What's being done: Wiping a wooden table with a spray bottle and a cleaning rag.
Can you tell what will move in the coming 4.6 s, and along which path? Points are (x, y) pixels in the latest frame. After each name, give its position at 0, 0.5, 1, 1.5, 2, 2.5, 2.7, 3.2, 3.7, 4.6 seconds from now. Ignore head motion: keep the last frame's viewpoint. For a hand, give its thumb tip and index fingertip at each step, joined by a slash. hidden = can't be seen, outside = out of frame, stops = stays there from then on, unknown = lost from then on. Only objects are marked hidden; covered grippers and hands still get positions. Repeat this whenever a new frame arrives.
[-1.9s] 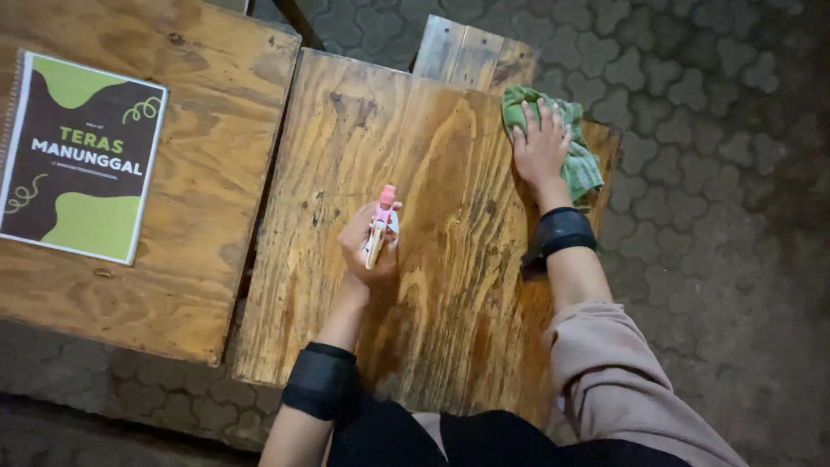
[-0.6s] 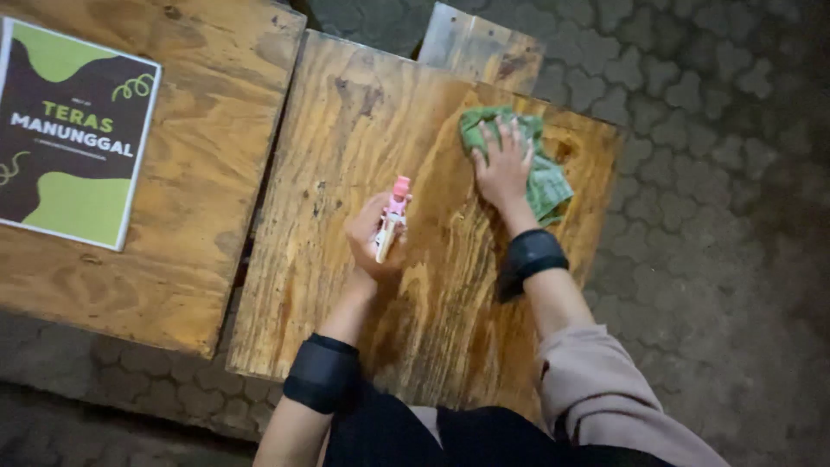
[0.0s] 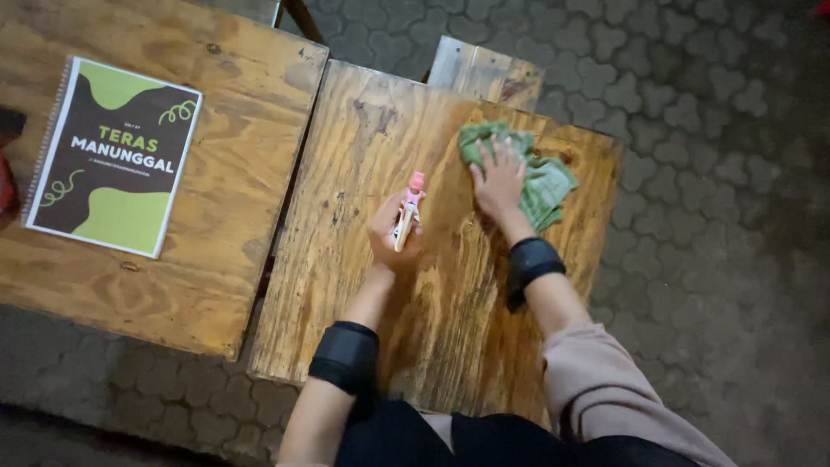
green cleaning rag: (519, 171) (484, 248) (499, 143) (495, 163) (526, 293) (529, 339) (473, 349) (473, 360) (531, 356) (531, 344)
white spray bottle with pink nozzle: (409, 213) (411, 220) (425, 216) (418, 208) (421, 211) (399, 277) (382, 307) (319, 380) (318, 444) (301, 424)
left hand: (420, 221)/(415, 196) (414, 224)/(415, 203) (433, 219)/(428, 198) (419, 212)/(420, 190) (424, 224)/(426, 209) (405, 286)/(406, 262) (389, 315)/(388, 291) (321, 370)/(328, 337) (347, 404)/(358, 386) (310, 374)/(328, 367)
right hand: (473, 167)/(481, 140) (438, 255)/(436, 230) (458, 138)/(464, 111) (451, 160)/(456, 134) (486, 299)/(488, 274) (492, 334)/(495, 314) (434, 358)/(430, 336) (439, 359)/(440, 340) (494, 343)/(509, 321) (493, 336)/(502, 314)

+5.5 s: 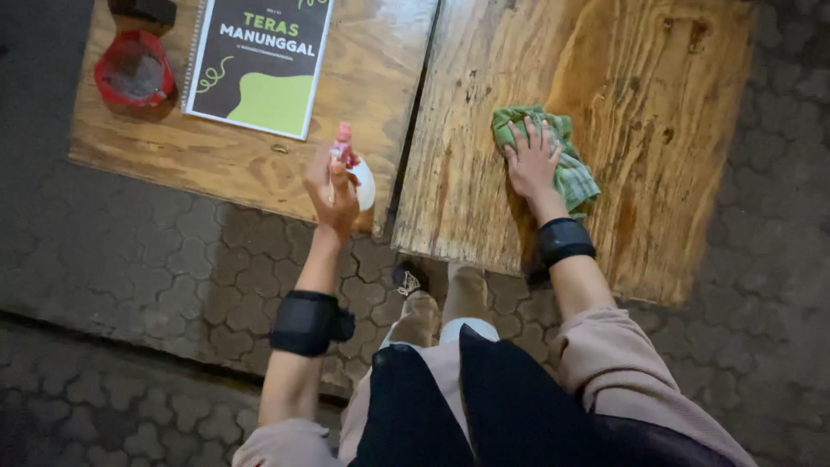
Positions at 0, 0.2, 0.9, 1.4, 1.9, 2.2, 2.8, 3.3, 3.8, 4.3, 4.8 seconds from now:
green cleaning rag: (545, 157) (532, 175) (507, 176) (493, 188) (467, 207) (474, 128) (466, 248) (545, 159) (460, 201) (471, 92) (499, 166)
white spray bottle with pink nozzle: (349, 169) (338, 141) (340, 136) (342, 132) (347, 132) (346, 123) (349, 136) (358, 139) (360, 132) (364, 117) (417, 85)
left hand: (335, 164)/(350, 141) (332, 131)/(344, 124) (344, 133)/(347, 129) (349, 131)/(349, 128) (354, 131)/(353, 126) (353, 123)/(352, 117) (357, 134)/(355, 128) (361, 138)/(363, 130) (362, 129)/(365, 122) (364, 112)/(367, 105) (432, 83)/(425, 70)
right hand: (505, 149)/(509, 123) (490, 172)/(492, 146) (469, 182)/(463, 155) (452, 197)/(452, 172) (436, 227)/(419, 202) (435, 133)/(433, 105) (432, 266)/(419, 241) (506, 157)/(509, 130) (430, 226)/(410, 203) (430, 107)/(424, 73) (459, 184)/(454, 154)

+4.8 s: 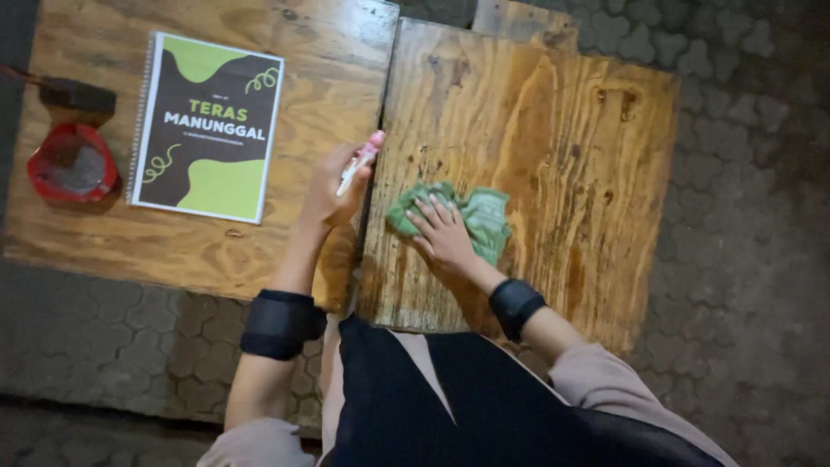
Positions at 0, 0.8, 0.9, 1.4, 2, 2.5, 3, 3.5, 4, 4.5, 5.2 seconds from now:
green cleaning rag: (451, 219) (469, 249) (468, 248) (467, 247) (504, 154) (530, 86) (467, 208) (487, 99) (491, 103) (446, 191) (468, 63)
white spray bottle with pink nozzle: (358, 166) (360, 231) (360, 229) (356, 197) (326, 91) (335, 78) (330, 79) (332, 73) (333, 73) (334, 76) (345, 72)
left hand: (369, 169)/(367, 149) (385, 173)/(379, 200) (384, 171)/(377, 205) (369, 147)/(381, 146) (328, 83)/(329, 74) (339, 85)/(341, 73) (332, 84)/(338, 74) (335, 82)/(338, 65) (339, 86)/(340, 66) (336, 85)/(340, 70) (349, 82)/(347, 57)
right hand: (415, 238)/(408, 210) (429, 268)/(423, 242) (430, 268)/(424, 242) (431, 265)/(425, 238) (465, 154)/(471, 125) (494, 79)/(500, 54) (427, 226)/(423, 200) (449, 103)/(452, 75) (449, 106)/(455, 78) (407, 214)/(399, 188) (429, 60)/(434, 32)

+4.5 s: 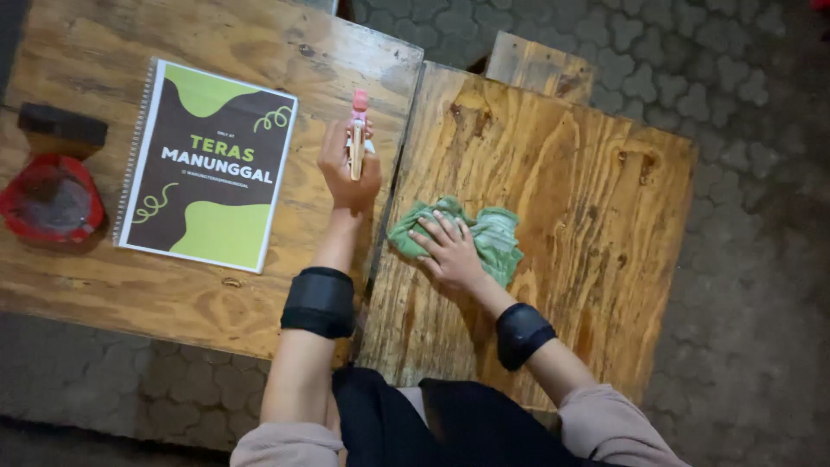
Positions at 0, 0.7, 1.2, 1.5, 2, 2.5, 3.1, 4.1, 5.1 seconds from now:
green cleaning rag: (459, 237) (486, 105) (463, 208) (456, 209) (468, 94) (465, 164) (461, 157) (541, 161) (510, 116)
white spray bottle with pink nozzle: (359, 135) (371, 129) (375, 136) (373, 135) (379, 128) (377, 135) (374, 142) (375, 145) (375, 135)
left hand: (361, 144)/(366, 129) (373, 139)/(373, 115) (377, 148)/(380, 131) (375, 144)/(379, 126) (383, 139)/(377, 113) (381, 149)/(381, 125) (380, 143)/(380, 130) (375, 153)/(380, 138) (385, 142)/(380, 124)
right hand: (418, 258)/(411, 232) (446, 99)/(453, 71) (421, 219)/(421, 190) (417, 225)/(411, 198) (429, 92)/(432, 65) (422, 175)/(425, 143) (423, 162)/(425, 131) (502, 152)/(515, 127) (474, 112)/(478, 85)

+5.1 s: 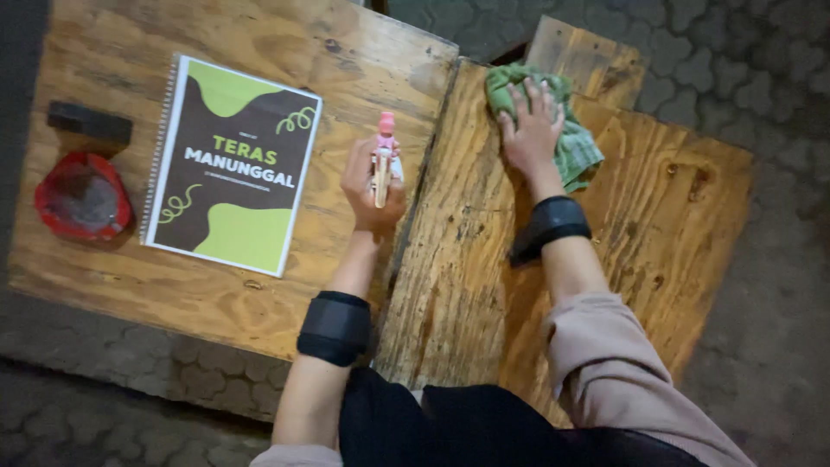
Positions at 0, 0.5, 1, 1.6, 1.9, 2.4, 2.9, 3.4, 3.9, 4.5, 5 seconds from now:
green cleaning rag: (543, 123) (506, 207) (463, 264) (487, 170) (462, 248) (448, 327) (482, 205) (450, 308) (451, 309) (459, 277) (490, 334)
white spray bottle with pink nozzle: (385, 160) (384, 167) (379, 167) (378, 162) (373, 176) (369, 201) (373, 229) (377, 227) (376, 223) (375, 218) (369, 223)
left hand: (395, 169)/(391, 146) (384, 179)/(389, 160) (381, 180)/(384, 160) (382, 172)/(385, 153) (385, 182)/(385, 166) (376, 211)/(378, 194) (380, 238)/(383, 226) (388, 238)/(388, 219) (382, 234)/(386, 218) (388, 224)/(384, 196) (371, 225)/(382, 200)
right hand: (503, 115)/(511, 85) (461, 211)/(463, 181) (432, 288)/(414, 262) (442, 171)/(443, 142) (418, 262)/(417, 234) (420, 358)/(400, 341) (440, 201)/(440, 174) (408, 321)/(404, 294) (417, 321)/(410, 295) (417, 282)/(417, 255) (453, 343)/(450, 319)

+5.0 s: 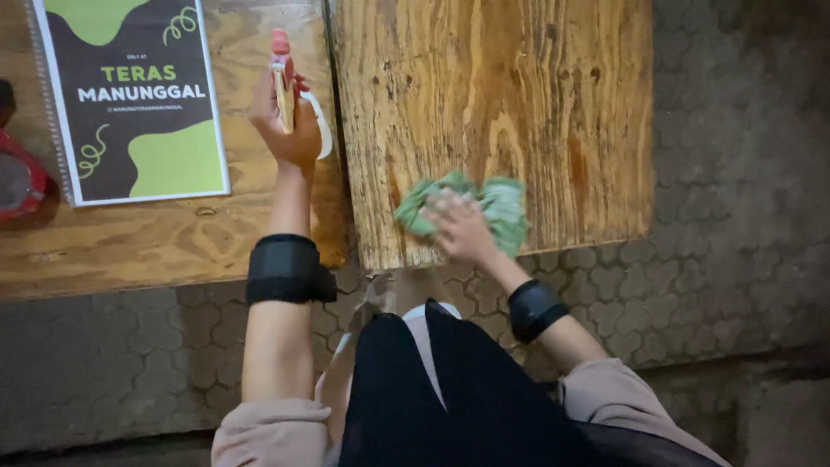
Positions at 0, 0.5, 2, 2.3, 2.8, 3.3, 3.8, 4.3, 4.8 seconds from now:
green cleaning rag: (464, 213) (533, 104) (543, 120) (527, 191) (566, 158) (577, 73) (536, 170) (489, 178) (473, 70)
white spray bottle with pink nozzle: (290, 93) (301, 83) (320, 99) (378, 96) (416, 89) (403, 84) (421, 81) (330, 84) (270, 94)
left hand: (294, 96)/(294, 63) (303, 88)/(302, 60) (321, 98)/(319, 68) (379, 103)/(378, 73) (419, 90)/(420, 65) (409, 93)/(412, 73) (428, 91)/(425, 60) (329, 92)/(331, 61) (262, 100)/(255, 68)
right hand: (432, 236)/(420, 210) (495, 99)/(501, 70) (503, 124)/(511, 95) (495, 214)/(488, 188) (530, 180)/(520, 156) (537, 79)/(538, 49) (502, 191)/(495, 167) (459, 214)/(440, 196) (427, 81)/(422, 52)

